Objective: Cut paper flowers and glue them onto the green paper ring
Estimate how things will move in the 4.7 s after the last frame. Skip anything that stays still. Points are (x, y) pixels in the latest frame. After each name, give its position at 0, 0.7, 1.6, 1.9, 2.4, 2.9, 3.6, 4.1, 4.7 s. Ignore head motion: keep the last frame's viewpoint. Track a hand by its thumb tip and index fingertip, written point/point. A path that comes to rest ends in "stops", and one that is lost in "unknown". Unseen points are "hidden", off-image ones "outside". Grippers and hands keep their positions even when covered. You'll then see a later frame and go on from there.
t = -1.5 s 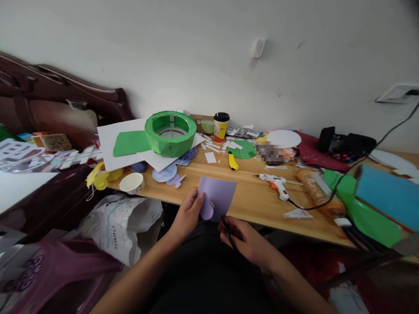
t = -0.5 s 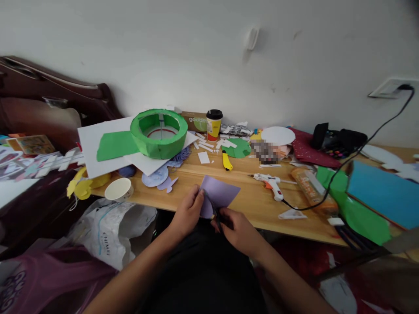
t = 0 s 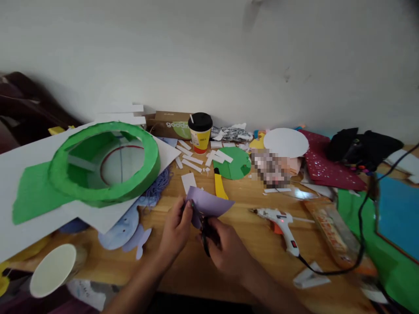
black-handled scissors: (205, 232) (203, 211) (206, 212) stops
purple paper sheet: (208, 204) (206, 194) (207, 190) (207, 191) (206, 192) (206, 193) (205, 187) stops
left hand: (191, 202)/(192, 213) (191, 186)/(190, 198) (193, 183)/(193, 193) (192, 185)/(192, 194) (192, 185)/(194, 194) (191, 186)/(192, 196) (189, 179)/(189, 185) (192, 182)/(191, 184) (191, 181)/(192, 182)
right hand: (202, 240)/(202, 235) (200, 215)/(202, 215) unknown

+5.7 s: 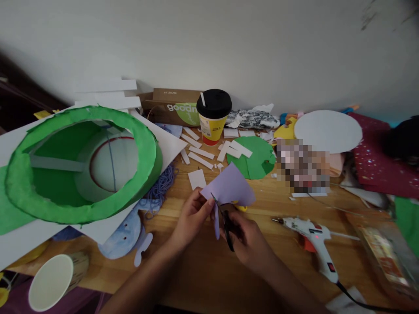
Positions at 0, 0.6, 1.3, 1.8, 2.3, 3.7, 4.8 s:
black-handled scissors: (226, 223) (225, 223) (225, 225) (226, 227) (228, 232) (231, 222) (232, 235)
purple paper sheet: (228, 188) (219, 183) (217, 181) (218, 182) (228, 186) (235, 201) (235, 213)
left hand: (215, 200)/(212, 201) (212, 198)/(210, 206) (213, 197)/(211, 204) (212, 197)/(208, 206) (211, 200)/(207, 210) (216, 198)/(214, 199) (215, 201)/(213, 203)
right hand: (222, 231)/(225, 231) (223, 231)/(225, 230) (222, 231)/(220, 225) (223, 231)/(218, 224) (224, 232)/(220, 229) (231, 228)/(222, 221) (233, 230)/(222, 219)

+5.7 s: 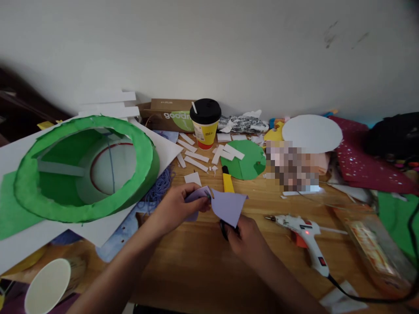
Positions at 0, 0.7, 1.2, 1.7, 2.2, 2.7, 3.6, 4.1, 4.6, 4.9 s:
black-handled scissors: (225, 228) (221, 217) (221, 219) (219, 219) (221, 218) (221, 219) (226, 239) (238, 228) (242, 245) (235, 239)
purple paper sheet: (227, 206) (207, 184) (200, 188) (199, 186) (202, 184) (209, 190) (197, 196) stops
large purple petal cutout: hidden hidden hidden (187, 200) (187, 196) (189, 196) (211, 225) (209, 224) (204, 233) (203, 229)
left hand: (208, 201)/(209, 202) (206, 200)/(208, 204) (202, 204)/(205, 203) (196, 200)/(193, 192) (204, 194)/(202, 193) (207, 197)/(205, 196) (218, 218)/(208, 224) (216, 231)/(212, 232) (205, 208)/(200, 230) (205, 205)/(198, 230)
right hand: (228, 227)/(219, 222) (225, 227)/(220, 221) (224, 226)/(219, 220) (221, 231)/(216, 225) (223, 229)/(217, 223) (223, 230)/(219, 225) (216, 234)/(223, 219) (221, 229)/(228, 217) (218, 237)/(225, 232) (216, 237)/(222, 231)

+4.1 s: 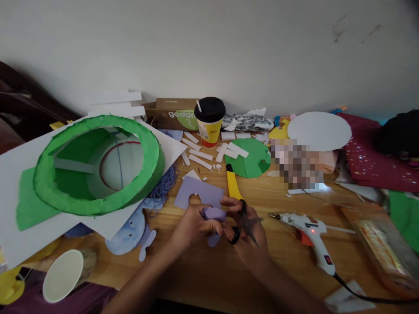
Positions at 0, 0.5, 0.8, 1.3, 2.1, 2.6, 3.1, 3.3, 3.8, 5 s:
black-handled scissors: (242, 223) (246, 239) (239, 234) (242, 230) (232, 226) (212, 233) (233, 245) (234, 246) stops
large purple petal cutout: (213, 220) (209, 228) (208, 224) (213, 224) (213, 224) (192, 231) (172, 246) (170, 255) (183, 251) (197, 254)
small purple petal cutout: (147, 243) (147, 243) (147, 243) (147, 243) (147, 243) (147, 243) (147, 243) (147, 243) (147, 243) (196, 266)
left hand: (221, 226)/(216, 227) (210, 204)/(204, 226) (209, 201)/(203, 225) (215, 203)/(205, 227) (204, 200)/(205, 228) (187, 225)/(189, 222) (157, 239)/(154, 217) (159, 256)/(167, 245) (184, 266)/(186, 254) (173, 267)/(181, 269)
right hand: (225, 225)/(232, 213) (222, 232)/(229, 227) (220, 232)/(226, 226) (222, 227)/(228, 223) (222, 230)/(224, 215) (221, 238)/(208, 223) (249, 250)/(236, 239) (261, 255)/(241, 242) (202, 274)/(191, 257) (202, 237)/(197, 220)

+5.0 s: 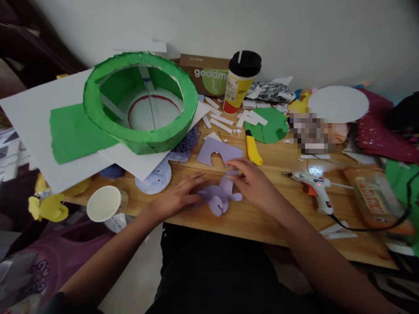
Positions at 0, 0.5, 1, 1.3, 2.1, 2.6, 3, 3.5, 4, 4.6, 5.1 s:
large purple petal cutout: (223, 189) (231, 193) (217, 189) (216, 189) (222, 160) (225, 164) (221, 164) (231, 177) (229, 178) (227, 176) (226, 166)
small purple petal cutout: (216, 204) (221, 196) (216, 196) (218, 185) (222, 154) (222, 156) (215, 155) (226, 170) (232, 172) (225, 189) (229, 184)
left hand: (200, 200)/(208, 201) (213, 189)/(224, 189) (209, 197)/(209, 188) (212, 192)/(209, 191) (224, 158)/(223, 162) (225, 157)/(225, 162) (223, 157)/(223, 162) (229, 170)/(228, 176) (225, 174)/(228, 174) (220, 172)/(222, 168) (222, 161)/(219, 156)
right hand: (228, 176)/(223, 164) (233, 197)/(230, 185) (228, 190)/(226, 189) (225, 186)/(223, 186) (230, 153)/(232, 147) (232, 153)/(231, 157) (230, 156)/(230, 159) (236, 164)/(236, 161) (235, 167)/(234, 159) (235, 175)/(237, 157) (235, 160)/(233, 154)

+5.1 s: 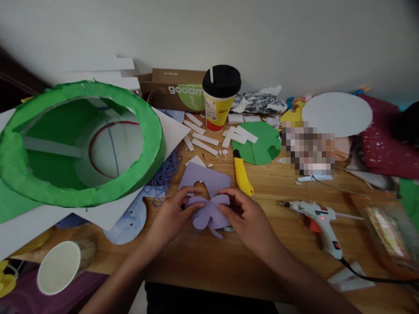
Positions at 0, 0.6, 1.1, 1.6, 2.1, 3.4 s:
large purple petal cutout: (209, 212) (212, 191) (211, 196) (207, 201) (203, 258) (179, 273)
left hand: (204, 205)/(202, 195) (206, 194)/(204, 180) (206, 195)/(204, 184) unknown
right hand: (219, 204)/(217, 194) (220, 195)/(223, 178) (220, 192)/(221, 181) (211, 201)/(216, 191) (211, 268)/(211, 239) (192, 291)/(187, 271)

